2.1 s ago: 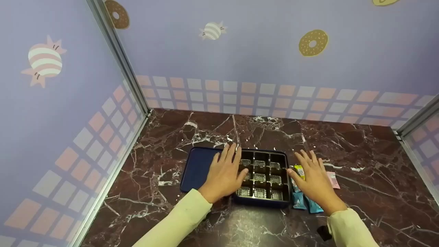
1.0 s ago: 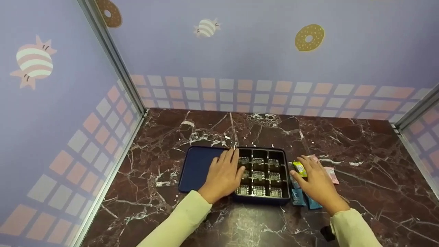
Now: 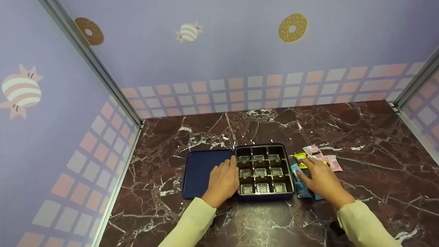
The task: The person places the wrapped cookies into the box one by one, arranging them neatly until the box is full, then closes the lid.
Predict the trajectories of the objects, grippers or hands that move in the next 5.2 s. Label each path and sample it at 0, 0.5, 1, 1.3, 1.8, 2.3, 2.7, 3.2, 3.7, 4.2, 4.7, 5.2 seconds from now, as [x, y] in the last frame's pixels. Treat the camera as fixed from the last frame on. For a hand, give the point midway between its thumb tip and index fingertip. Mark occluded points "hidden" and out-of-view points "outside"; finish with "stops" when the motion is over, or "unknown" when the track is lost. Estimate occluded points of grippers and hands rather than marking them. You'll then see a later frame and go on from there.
teal wrapped cookie: [296, 172] [296, 172] [296, 172] [296, 172] [296, 172] [296, 172] [296, 172] [298, 171] [299, 169] [299, 166] [299, 165] [296, 163]

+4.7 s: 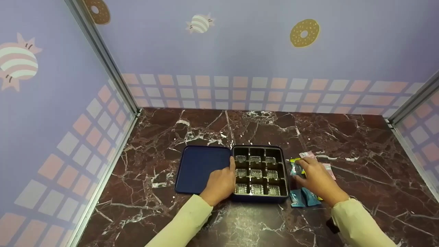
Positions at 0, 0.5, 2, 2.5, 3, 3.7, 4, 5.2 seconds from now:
teal wrapped cookie: [296, 169] [293, 167] [281, 168] [277, 169] [272, 170] stops
right hand: [292, 167] [289, 165] [277, 165] [273, 166] [270, 167] [271, 167] [273, 168] [280, 168]

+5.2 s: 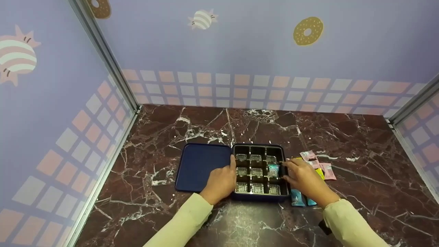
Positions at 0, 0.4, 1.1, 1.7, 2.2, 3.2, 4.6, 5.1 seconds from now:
right hand: [280, 167] [282, 168] [288, 169] [289, 177] [291, 183] [292, 194] stops

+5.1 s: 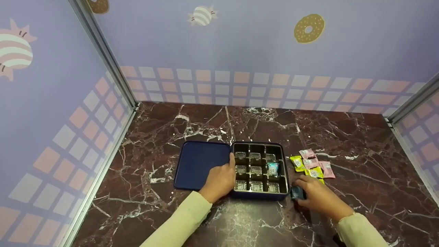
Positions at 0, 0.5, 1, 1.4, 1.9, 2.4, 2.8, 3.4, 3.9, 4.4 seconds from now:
teal wrapped cookie: [297, 193] [297, 192] [298, 191] [299, 191] [300, 189] [301, 188] [302, 187] [301, 185] stops
right hand: [292, 190] [293, 189] [293, 187] [294, 186] [295, 185] [293, 183] [293, 182] [294, 181] [292, 180] [290, 179]

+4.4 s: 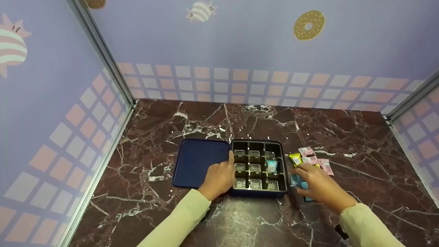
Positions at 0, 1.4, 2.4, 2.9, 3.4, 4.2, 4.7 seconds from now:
teal wrapped cookie: [298, 180] [295, 178] [290, 176] [288, 175] [286, 174] [284, 173] [282, 173]
right hand: [290, 177] [287, 174] [284, 173] [282, 172] [281, 171] [279, 170] [277, 170]

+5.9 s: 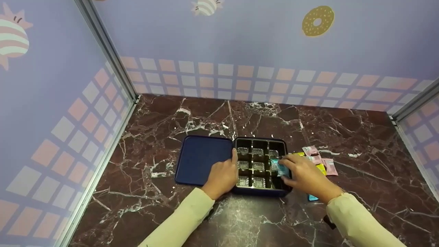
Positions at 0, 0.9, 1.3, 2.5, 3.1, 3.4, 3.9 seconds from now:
teal wrapped cookie: [283, 170] [280, 169] [278, 168] [275, 168] [272, 167] stops
right hand: [277, 167] [274, 166] [272, 166] [268, 164] [265, 163] [264, 163] [261, 162]

